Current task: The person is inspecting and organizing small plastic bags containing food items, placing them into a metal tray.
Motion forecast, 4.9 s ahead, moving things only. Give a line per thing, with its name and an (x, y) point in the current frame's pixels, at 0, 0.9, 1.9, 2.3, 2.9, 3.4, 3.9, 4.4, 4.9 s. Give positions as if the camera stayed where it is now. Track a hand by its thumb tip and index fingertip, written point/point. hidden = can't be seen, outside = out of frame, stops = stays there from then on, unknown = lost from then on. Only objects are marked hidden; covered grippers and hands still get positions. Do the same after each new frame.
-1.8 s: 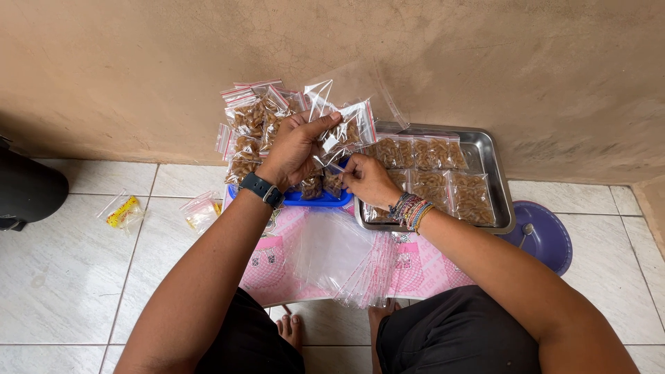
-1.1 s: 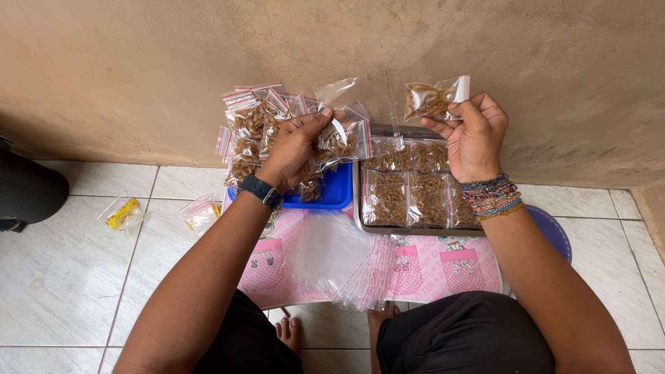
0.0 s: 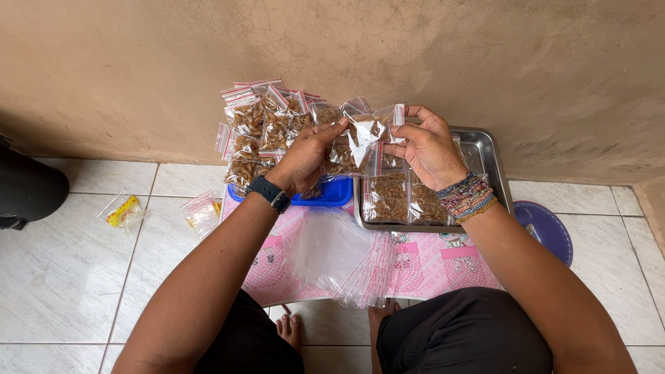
bunch of snack packets with clear plastic sleeve: (348, 152) (358, 159) (361, 159) (362, 157) (362, 154) (363, 153) (345, 144) (342, 145) (340, 140)
small zip bag of brown snacks: (374, 129) (359, 134) (358, 134) (359, 131) (360, 126) (357, 128) (340, 123) (337, 127) (329, 120)
left hand: (345, 121)/(353, 126) (355, 141)/(358, 146) (366, 149)/(369, 145) (364, 149)/(366, 142) (355, 139)/(360, 146) (354, 139)/(361, 146) (338, 132)/(345, 137) (335, 139)/(341, 144) (328, 131)/(335, 135)
right hand: (395, 129)/(399, 111) (382, 130)/(380, 126) (378, 137)/(376, 126) (378, 139)/(377, 125) (382, 132)/(381, 120) (386, 130)/(389, 121) (370, 160)/(380, 124) (362, 163)/(370, 140) (371, 141)/(380, 127)

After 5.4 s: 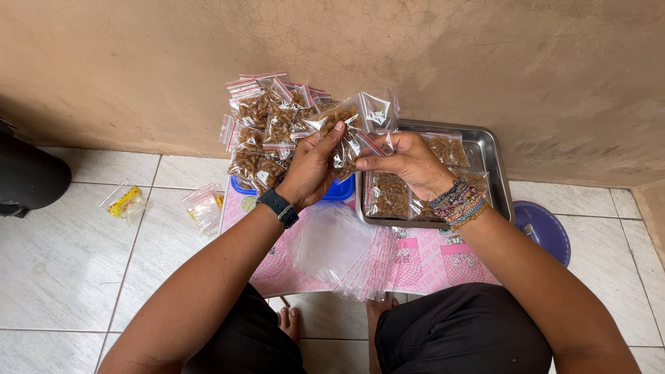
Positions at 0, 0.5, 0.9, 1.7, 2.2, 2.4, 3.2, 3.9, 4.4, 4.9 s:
bunch of snack packets with clear plastic sleeve: (348, 135) (350, 132) (348, 133) (323, 112) (326, 114) (326, 113) (325, 118) (332, 129) (339, 136) (342, 141)
small zip bag of brown snacks: (337, 116) (346, 116) (338, 118) (307, 97) (312, 98) (312, 98) (308, 106) (323, 114) (332, 122) (338, 128)
small zip bag of brown snacks: hidden hidden hidden (315, 178) (315, 178) (315, 178) (336, 173) (429, 127) (418, 128) (401, 139)
left hand: (338, 125)/(346, 130) (345, 125)/(356, 131) (352, 141)/(349, 132) (327, 118)/(318, 106) (333, 126)/(325, 113) (333, 127)/(324, 112) (310, 96)/(323, 105) (334, 129)/(334, 129) (341, 143)/(338, 140) (347, 152)/(343, 147)
right hand: (359, 167)/(363, 155) (360, 164)/(365, 157) (371, 133)/(369, 129) (320, 211)/(310, 205) (298, 231)/(282, 208) (293, 228)/(282, 205) (344, 186)/(352, 182) (448, 116)/(445, 97) (411, 130)/(430, 93) (398, 140)/(410, 113)

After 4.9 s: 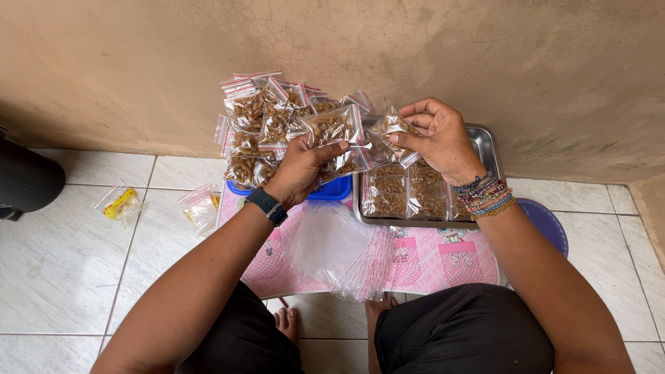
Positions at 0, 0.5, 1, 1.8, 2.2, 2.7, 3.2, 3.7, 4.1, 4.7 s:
bunch of snack packets with clear plastic sleeve: (337, 140) (336, 145) (347, 153) (347, 155) (346, 155) (352, 159) (357, 156) (358, 153) (358, 151) (351, 142)
small zip bag of brown snacks: (332, 127) (333, 129) (338, 136) (336, 139) (336, 140) hidden hidden hidden hidden hidden
small zip bag of brown snacks: (395, 137) (391, 144) (385, 144) (383, 145) (383, 142) (376, 146) (374, 143) (365, 139) hidden hidden
left hand: (341, 151)/(337, 146) (343, 154)/(338, 147) (336, 151)/(338, 151) (350, 170)/(349, 150) (355, 170)/(352, 150) (343, 141)/(347, 148) (335, 142)/(337, 143) (340, 138)/(348, 142) (354, 151)/(354, 154) (342, 142)/(344, 145)
right hand: (392, 138)/(404, 111) (394, 137)/(393, 123) (395, 137)/(392, 122) (393, 140)/(390, 128) (395, 134)/(394, 123) (390, 142)/(385, 126) (382, 143)/(389, 136) (370, 148)/(378, 146) (365, 146)/(369, 145) (390, 120)/(388, 122)

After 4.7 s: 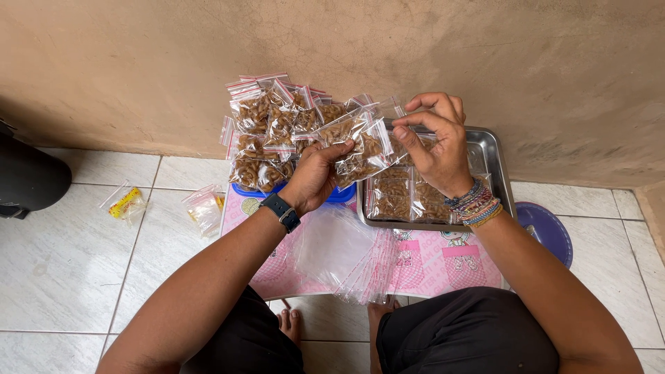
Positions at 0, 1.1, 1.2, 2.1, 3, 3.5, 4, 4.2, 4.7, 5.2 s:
bunch of snack packets with clear plastic sleeve: (356, 144) (350, 160) (350, 161) (361, 158) (356, 135) (364, 140) (368, 152) (371, 153) (370, 168) (368, 170)
left hand: (347, 144)/(349, 147) (329, 135)/(342, 143) (335, 145)/(346, 148) (349, 155)/(352, 153) (344, 147)/(345, 136) (354, 150)/(356, 135) (361, 171)/(360, 150) (357, 171)/(355, 147) (362, 184)/(365, 161) (360, 182)/(364, 161)
right hand: (396, 123)/(393, 124) (360, 212)/(349, 171) (361, 204)/(350, 169) (382, 143)/(382, 140) (376, 139)/(394, 121) (388, 142)/(394, 136) (384, 153)/(386, 130) (409, 121)/(394, 140) (404, 165)/(395, 166) (399, 173)/(392, 168)

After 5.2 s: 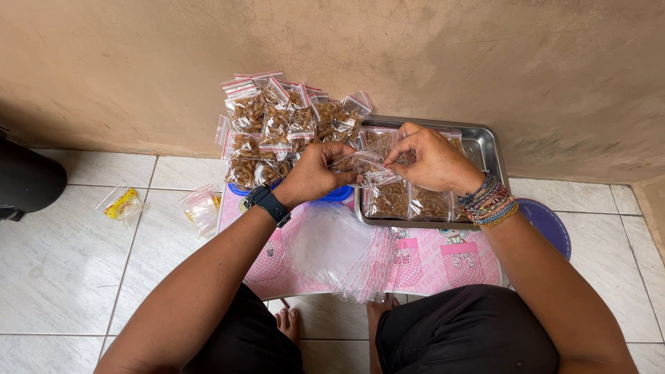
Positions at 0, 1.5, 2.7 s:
bunch of snack packets with clear plastic sleeve: (366, 168) (364, 152) (359, 146)
left hand: (358, 181)/(361, 160) (348, 137)/(350, 151) (327, 121)/(337, 123)
right hand: (397, 170)/(389, 166) (376, 133)/(376, 128) (385, 124)/(387, 118)

